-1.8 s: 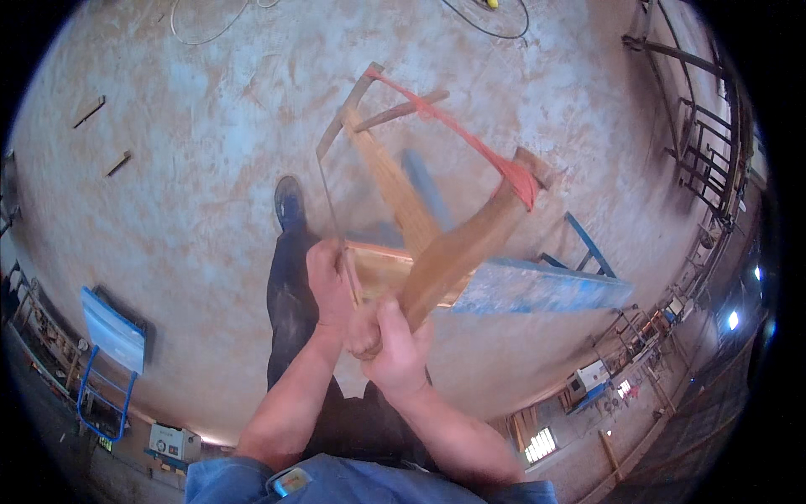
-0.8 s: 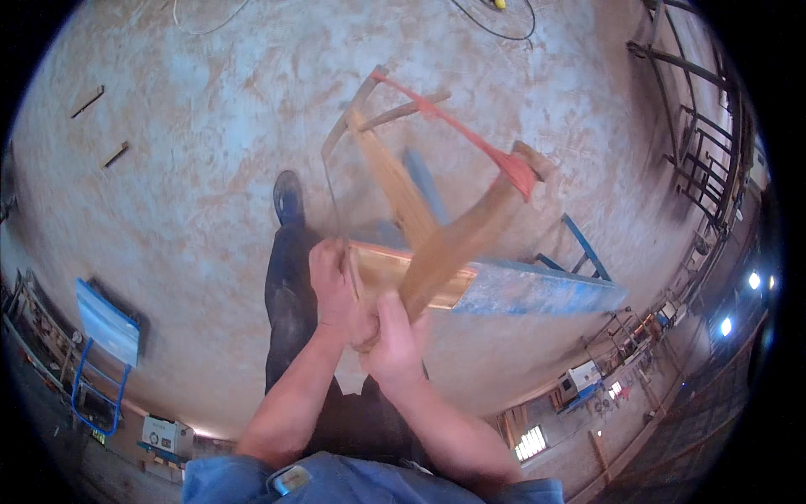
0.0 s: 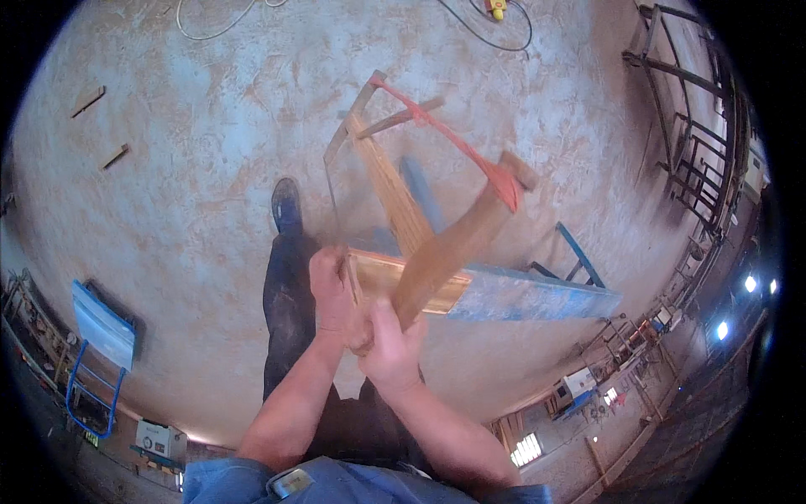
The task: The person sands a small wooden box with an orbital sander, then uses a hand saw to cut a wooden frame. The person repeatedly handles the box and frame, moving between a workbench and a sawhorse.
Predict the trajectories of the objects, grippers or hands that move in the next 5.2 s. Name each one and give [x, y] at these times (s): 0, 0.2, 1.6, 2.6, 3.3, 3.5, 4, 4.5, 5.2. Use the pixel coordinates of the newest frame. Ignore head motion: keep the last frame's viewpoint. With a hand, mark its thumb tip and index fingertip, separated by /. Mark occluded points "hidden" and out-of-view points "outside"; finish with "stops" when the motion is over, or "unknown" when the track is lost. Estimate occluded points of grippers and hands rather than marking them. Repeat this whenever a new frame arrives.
wooden frame saw with red cord: [401, 204] [403, 224] [401, 220] [389, 202] [392, 205] [392, 214] [388, 202] [395, 218] [390, 209]
right hand: [377, 307]/[374, 327] [381, 334]/[380, 353] [381, 319]/[380, 346] [370, 311]/[369, 325] [371, 312]/[369, 335] [373, 313]/[371, 341] [363, 311]/[362, 318] [366, 331]/[370, 350] [363, 314]/[361, 323]

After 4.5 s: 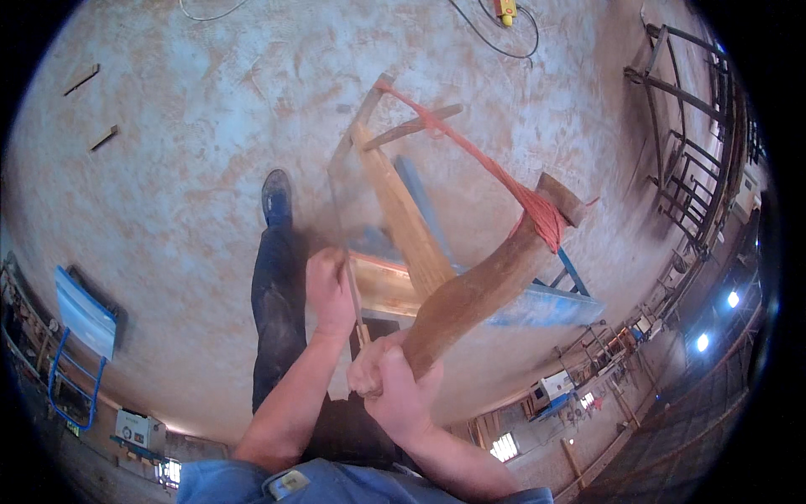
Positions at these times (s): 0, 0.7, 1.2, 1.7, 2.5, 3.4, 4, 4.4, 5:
wooden frame saw with red cord: [408, 227] [405, 217] [447, 216] [421, 217] [417, 226] [402, 209] [398, 204] [402, 210] [391, 193]
right hand: [373, 341]/[376, 361] [371, 324]/[368, 334] [423, 339]/[416, 343] [402, 348]/[396, 352] [381, 340]/[385, 359] [378, 320]/[375, 344] [375, 312]/[373, 324] [373, 317]/[371, 327] [372, 292]/[366, 311]

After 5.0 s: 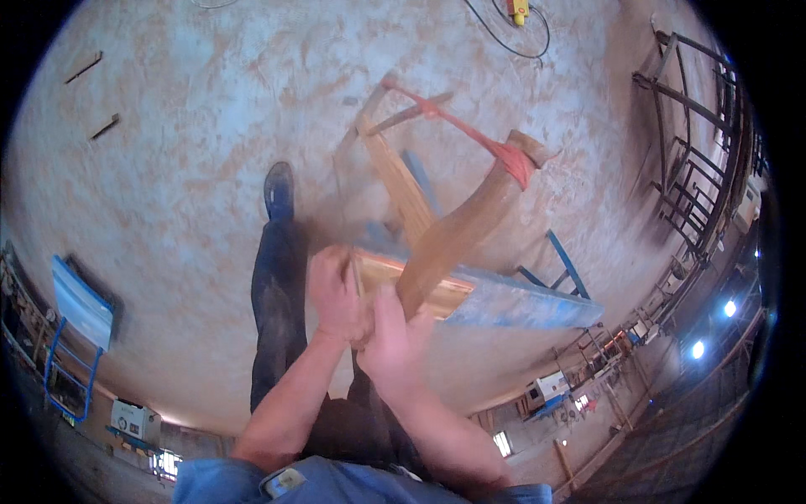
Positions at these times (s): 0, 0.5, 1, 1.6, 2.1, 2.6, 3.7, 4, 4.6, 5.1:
wooden frame saw with red cord: [405, 192] [446, 200] [415, 207] [425, 215] [480, 157] [422, 173] [424, 199] [424, 199] hidden hidden
light wooden lid panel: [393, 278] [407, 286] [400, 283] [404, 287] [402, 286] [398, 324] outside outside [230, 503] [170, 482]
left hand: [353, 265]/[348, 255] [355, 264]/[351, 252] [351, 263]/[347, 254] [350, 266]/[346, 255] [351, 265]/[345, 247] [339, 298]/[341, 273] [196, 488]/[173, 467] outside outside/[206, 499] [175, 484]/[175, 478]
right hand: [381, 292]/[374, 311] [434, 304]/[409, 330] [400, 314]/[391, 338] [399, 321]/[393, 349] [459, 261]/[463, 264] [443, 235]/[456, 224] outside outside outside/[235, 492] [158, 483]/[153, 473]

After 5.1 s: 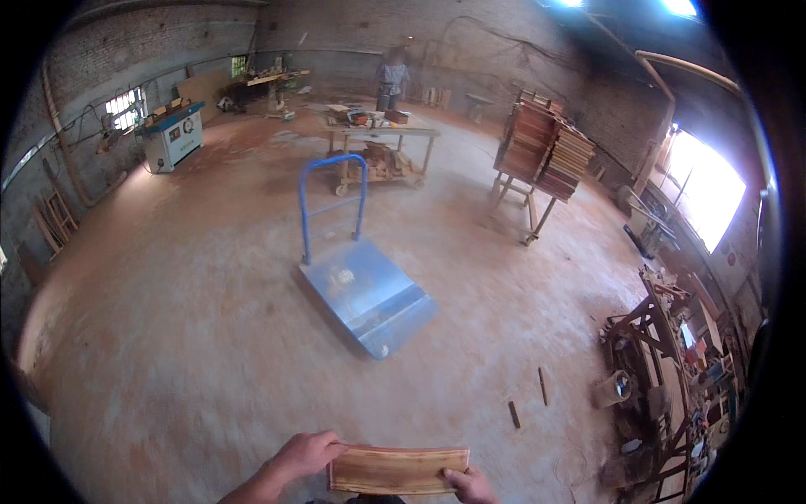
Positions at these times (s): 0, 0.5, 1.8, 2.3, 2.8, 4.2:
light wooden lid panel: [398, 470] [268, 301] [279, 131] [330, 125] [390, 125] [440, 150]
reddish wooden box with oval slot: [397, 117] [397, 117] [397, 117] [397, 117] [397, 117] [363, 110]
left hand: [341, 448]/[336, 444] [233, 325]/[230, 325] [268, 139]/[269, 143] [318, 131]/[315, 136] [346, 97]/[347, 98] [364, 112]/[361, 119]
right hand: [444, 470]/[440, 462] [293, 280]/[298, 288] [275, 142]/[273, 145] [327, 130]/[325, 134] [385, 128]/[384, 132] [441, 151]/[442, 155]

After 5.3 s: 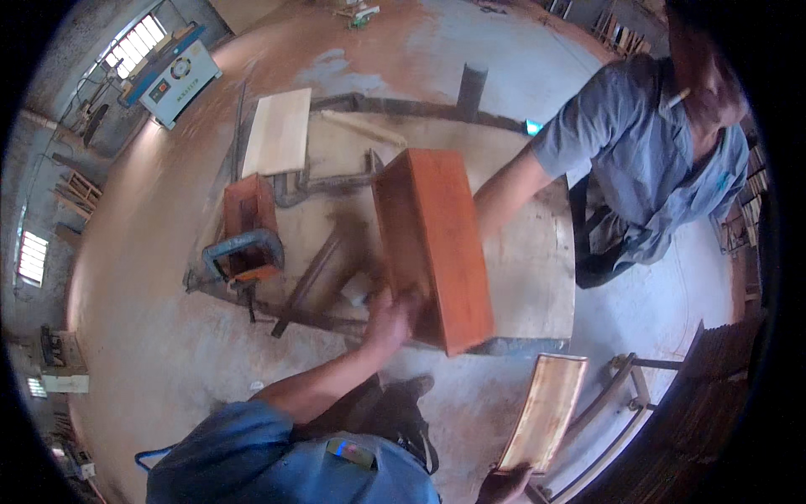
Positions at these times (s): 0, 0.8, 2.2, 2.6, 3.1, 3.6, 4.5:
light wooden lid panel: [544, 413] [561, 419] [517, 416] [523, 406] [520, 343] [516, 324] [508, 324]
reddish wooden box with oval slot: [435, 249] [500, 314] [554, 339] [555, 356] [535, 344] [534, 333] [526, 333]
left hand: [411, 294]/[412, 289] [473, 339]/[466, 324] [498, 348]/[513, 326] [503, 344]/[520, 319] [508, 279]/[503, 252] [504, 277]/[505, 255] [496, 275]/[494, 263]
right hand: [515, 470]/[524, 467] [559, 470]/[555, 458] [529, 459]/[527, 449] [537, 447]/[534, 437] [530, 406]/[524, 399] [527, 398]/[524, 387] [534, 389]/[538, 382]

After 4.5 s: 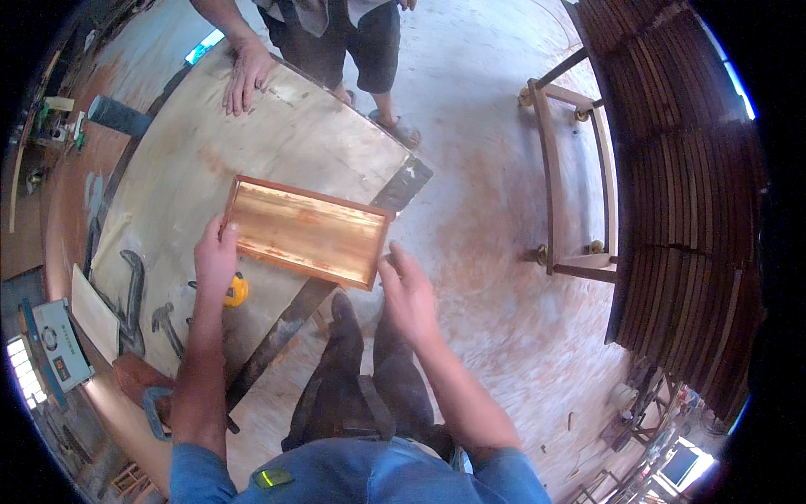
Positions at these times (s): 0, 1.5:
left hand: [233, 225]/[229, 213] [236, 213]/[243, 201]
right hand: [387, 265]/[393, 246] [391, 247]/[386, 230]

